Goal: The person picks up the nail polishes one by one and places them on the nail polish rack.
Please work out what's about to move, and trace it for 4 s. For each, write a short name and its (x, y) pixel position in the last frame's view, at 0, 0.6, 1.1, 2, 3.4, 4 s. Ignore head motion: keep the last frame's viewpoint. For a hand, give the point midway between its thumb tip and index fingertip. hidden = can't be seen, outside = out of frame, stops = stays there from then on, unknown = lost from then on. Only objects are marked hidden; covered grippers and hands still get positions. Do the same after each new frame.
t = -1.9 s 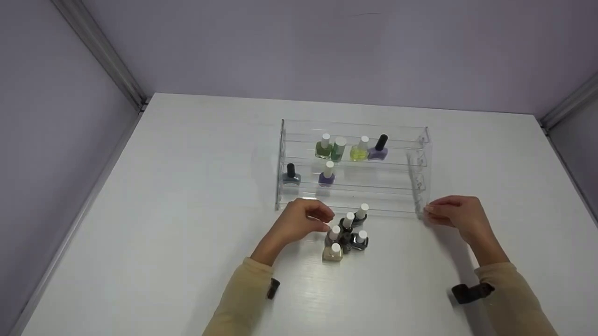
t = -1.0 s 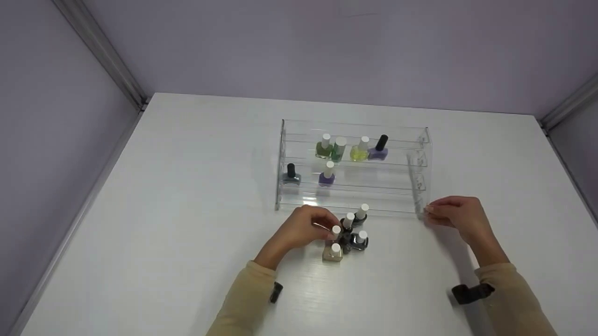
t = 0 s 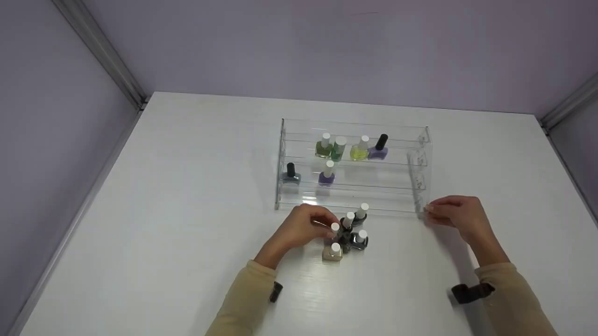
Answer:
dusty pink nail polish bottle with white cap: (333, 233) (331, 231) (328, 229) (324, 221) (305, 202) (298, 195)
left hand: (336, 228) (334, 226) (332, 224) (327, 215) (307, 196) (301, 190)

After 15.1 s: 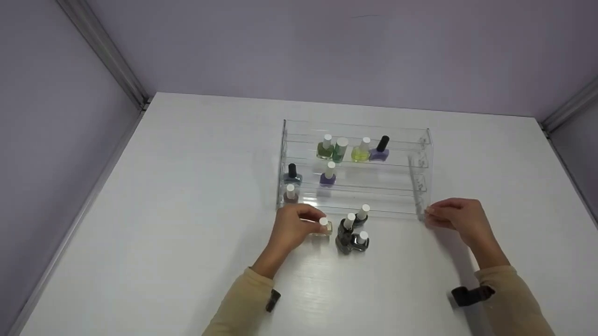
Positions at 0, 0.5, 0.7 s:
left hand: (326, 221) (325, 212) (325, 209)

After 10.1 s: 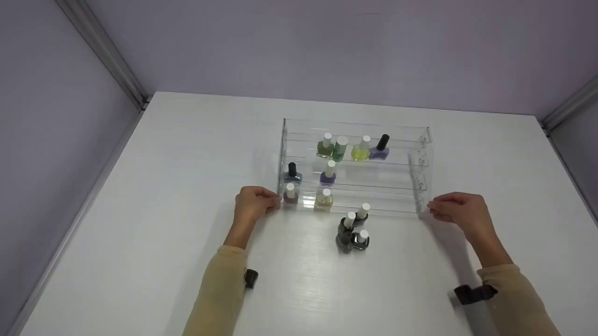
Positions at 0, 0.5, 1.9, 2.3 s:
right hand: (430, 200) (432, 194) (392, 202) (381, 203)

